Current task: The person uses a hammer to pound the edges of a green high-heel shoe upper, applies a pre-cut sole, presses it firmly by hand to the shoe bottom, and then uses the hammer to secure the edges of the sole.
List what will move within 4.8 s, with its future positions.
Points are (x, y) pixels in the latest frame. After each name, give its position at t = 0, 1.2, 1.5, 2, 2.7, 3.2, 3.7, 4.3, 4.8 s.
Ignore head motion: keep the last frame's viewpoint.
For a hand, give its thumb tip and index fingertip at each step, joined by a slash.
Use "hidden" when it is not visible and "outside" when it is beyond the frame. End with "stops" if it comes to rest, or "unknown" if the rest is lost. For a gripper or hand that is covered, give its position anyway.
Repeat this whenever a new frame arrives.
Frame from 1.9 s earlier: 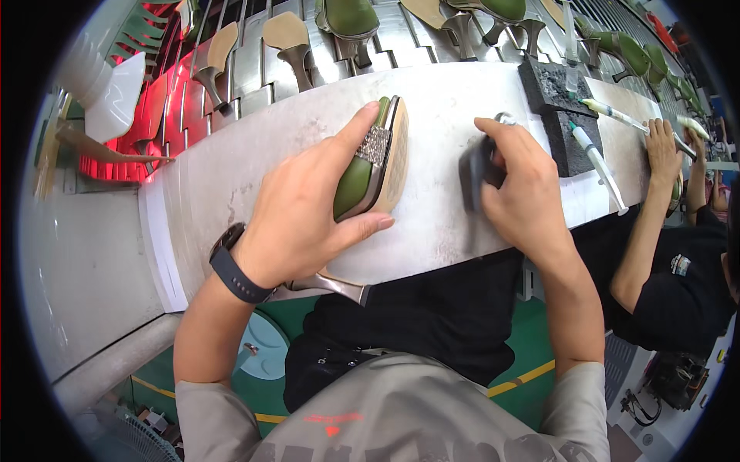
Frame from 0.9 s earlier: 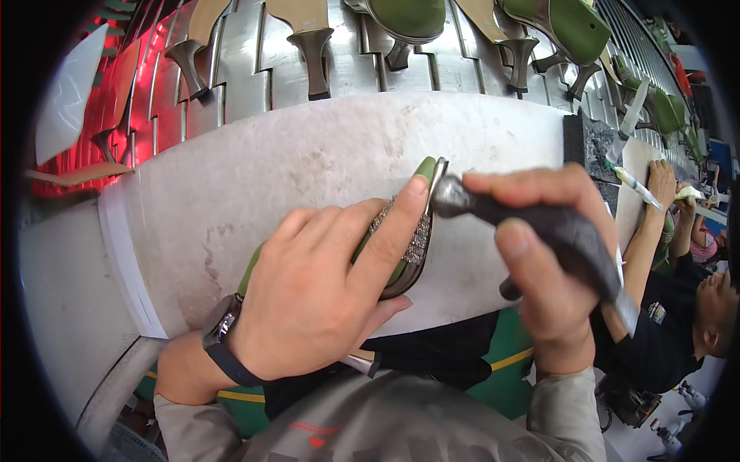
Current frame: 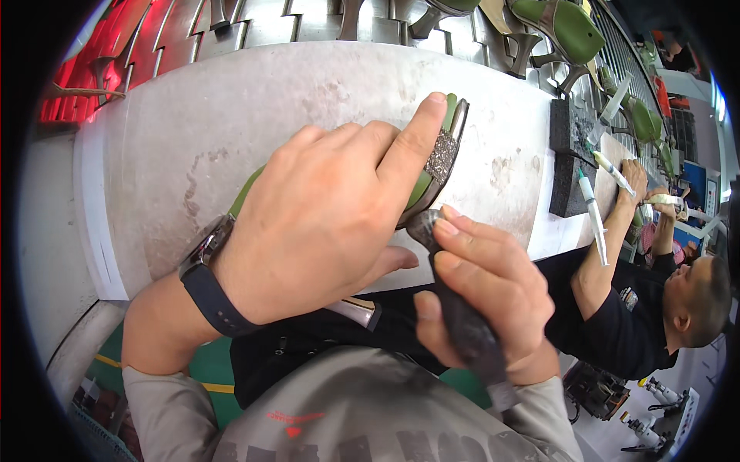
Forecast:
dark cobbler's hammer: (462, 318) (420, 332) (549, 229) (538, 159) (612, 451) (498, 376) (486, 346) (454, 383) (443, 396)
green high-heel shoe on last: (416, 191) (380, 195) (393, 184) (449, 208) (414, 332) (326, 305) (299, 252) (295, 242) (299, 238)
left hand: (390, 238)/(440, 100) (397, 161)/(390, 124) (412, 208)/(410, 116) (474, 272)/(560, 35) (476, 327)/(597, 282) (404, 343)/(364, 330) (371, 299)/(339, 277) (345, 282)/(346, 273) (377, 283)/(345, 268)
right hand: (419, 281)/(439, 250) (364, 302)/(377, 272) (517, 197)/(516, 168) (509, 128)/(498, 122) outside/(614, 409) (449, 378)/(459, 349) (439, 345)/(451, 312) (406, 381)/(414, 354) (405, 395)/(413, 370)

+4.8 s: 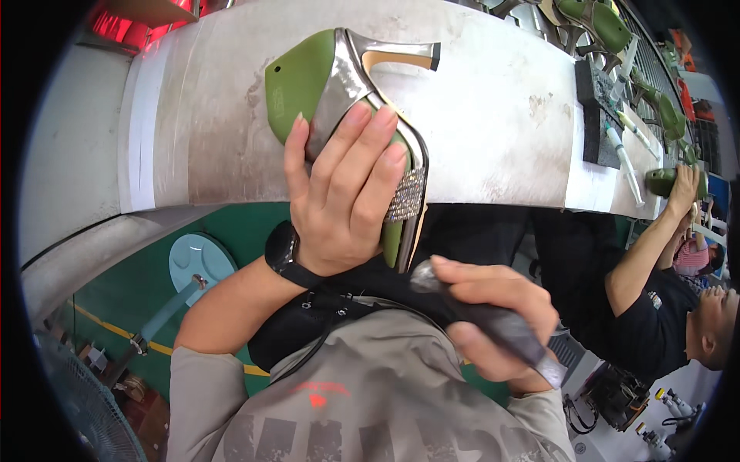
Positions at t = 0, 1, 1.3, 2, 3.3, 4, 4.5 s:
dark cobbler's hammer: (491, 323) (506, 274) (527, 214) (500, 54) (484, 8) (518, 111) (522, 104)
green high-heel shoe on last: (353, 127) (360, 127) (361, 127) (360, 139) (380, 139) outside outside
left hand: (422, 197)/(398, 143) (421, 195)/(409, 152) (402, 179)/(413, 157) (411, 192)/(421, 171) (382, 185)/(367, 27) outside outside
right hand: (447, 324)/(460, 285) (470, 303)/(494, 248) (485, 242)/(504, 192) (454, 66)/(445, 73) (436, 23)/(442, 55) (524, 130)/(537, 109) (525, 134)/(544, 111)

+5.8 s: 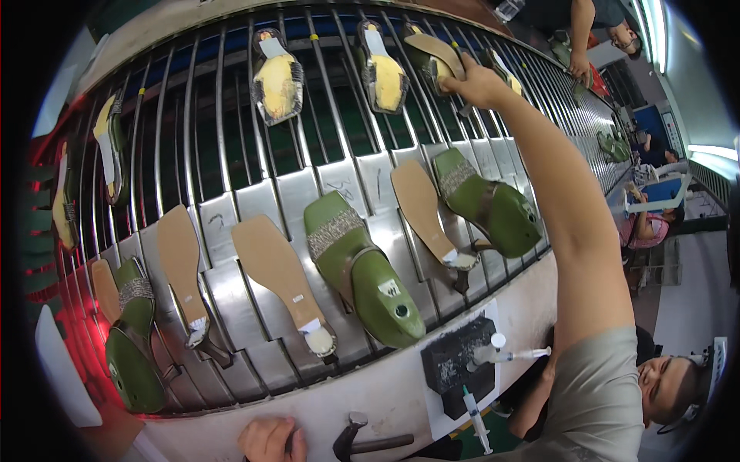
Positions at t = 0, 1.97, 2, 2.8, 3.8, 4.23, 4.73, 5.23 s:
green shoe upper on last: (437, 74) (200, 298) (202, 301) (231, 322) (297, 378) (300, 382) (317, 368) (315, 354)
tan sole with metallic heel: (439, 52) outside outside outside outside outside outside outside
left hand: (297, 429)/(290, 422) outside/(187, 443) outside/(187, 445) outside outside outside outside outside
right hand: (444, 77)/(468, 54) outside outside outside/(355, 461) outside outside outside outside

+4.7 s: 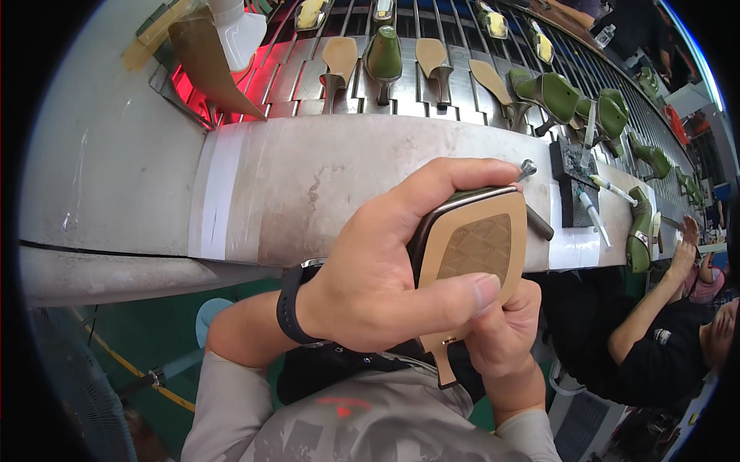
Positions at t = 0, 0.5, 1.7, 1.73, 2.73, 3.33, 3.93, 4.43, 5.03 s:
green shoe upper on last: (434, 225) (432, 223) (400, 235) (393, 237) (349, 176) (404, 201) (424, 200) (391, 223) (402, 228)
tan sole with metallic heel: (465, 271) (487, 242) (387, 301) (377, 303) (400, 207) (446, 201) (464, 215) (422, 219) (450, 304)
left hand: (482, 288)/(495, 165) (452, 103)/(502, 112) (307, 240)/(402, 189) (293, 241)/(395, 192) (372, 60)/(416, 53) (440, 68)/(470, 67) (455, 65)/(491, 110) (372, 101)/(403, 130) (421, 113)/(439, 158)
right hand: (470, 289)/(443, 285) (511, 214)/(459, 223) (402, 316)/(417, 327) (393, 317)/(412, 329) (407, 236)/(396, 245) (464, 194)/(424, 205) (506, 136)/(501, 108) (437, 280)/(452, 232) (430, 293)/(431, 275)

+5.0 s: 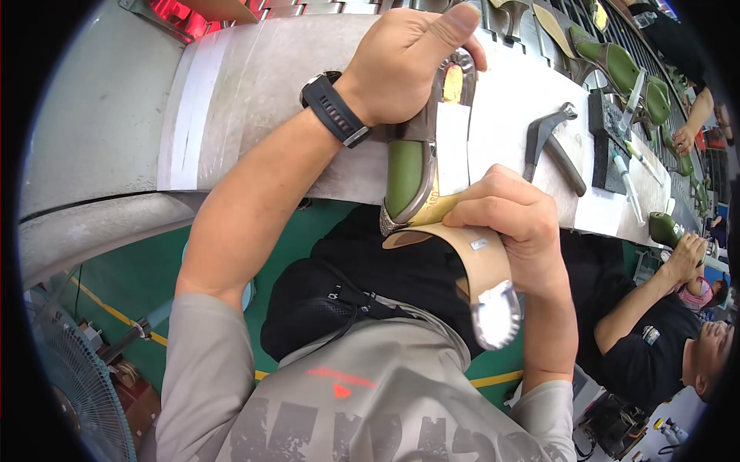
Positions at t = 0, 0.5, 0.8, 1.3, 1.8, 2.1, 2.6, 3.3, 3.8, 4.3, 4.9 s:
green shoe upper on last: (425, 150) (413, 154) (413, 146) (421, 129) (395, 141) (404, 147) (432, 150) (434, 153) (437, 159) (441, 156) (416, 99)
tan sole with metallic heel: (476, 256) (462, 156) (454, 159) (451, 147) (431, 158) (449, 163) (478, 150) (480, 154) (481, 153) (485, 147) (449, 109)
left hand: (472, 8)/(480, 72) outside/(480, 66) outside/(475, 74) outside/(471, 84) (445, 39)/(454, 61) (458, 33)/(467, 59) (503, 42)/(489, 73) (505, 51)/(482, 70) (503, 34)/(489, 62) (504, 35)/(483, 65) (413, 126)/(390, 61)
right hand: (452, 238)/(458, 215) (440, 193)/(485, 131) (455, 132)/(485, 73) (469, 142)/(472, 99) (470, 99)/(470, 75) (514, 67)/(492, 95) (483, 80)/(509, 97) (463, 108)/(466, 104) (459, 121)/(463, 97) (474, 164)/(471, 124) (455, 119)/(474, 76)

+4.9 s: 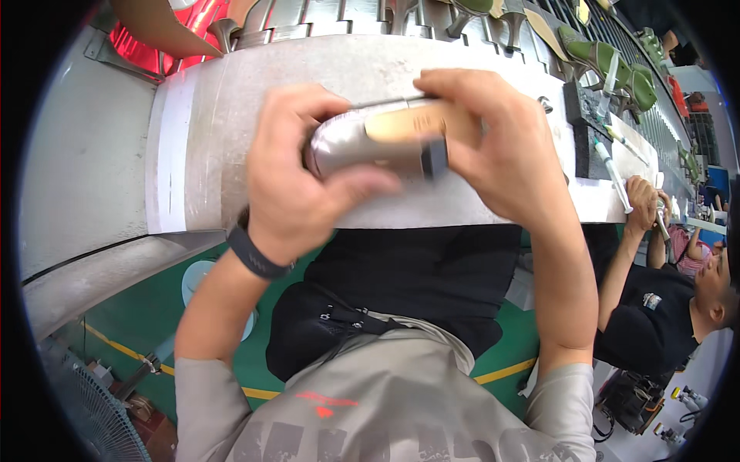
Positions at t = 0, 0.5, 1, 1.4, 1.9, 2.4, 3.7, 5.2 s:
dark cobbler's hammer: (545, 106) (545, 106) (545, 106) (545, 106) (545, 106) (545, 106) (545, 106) (568, 144)
green shoe upper on last: (376, 121) (384, 140) (400, 130) (418, 128) (416, 129) (419, 127) (441, 135) (445, 125)
tan sole with metallic heel: (410, 127) (402, 171) (417, 168) (421, 166) (423, 172) (423, 169) (460, 158) (477, 153)
left hand: (375, 151)/(343, 87) (390, 195)/(378, 125) (393, 202)/(395, 128) (383, 203)/(420, 120) (396, 203)/(424, 126) (400, 196)/(420, 122) (436, 159)/(430, 133) (475, 132)/(460, 101)
right hand: (419, 137)/(435, 87) (397, 184)/(407, 117) (423, 154)/(428, 98) (428, 159)/(429, 99) (423, 172)/(430, 107) (437, 161)/(435, 102) (465, 151)/(464, 91) (525, 181)/(522, 152)

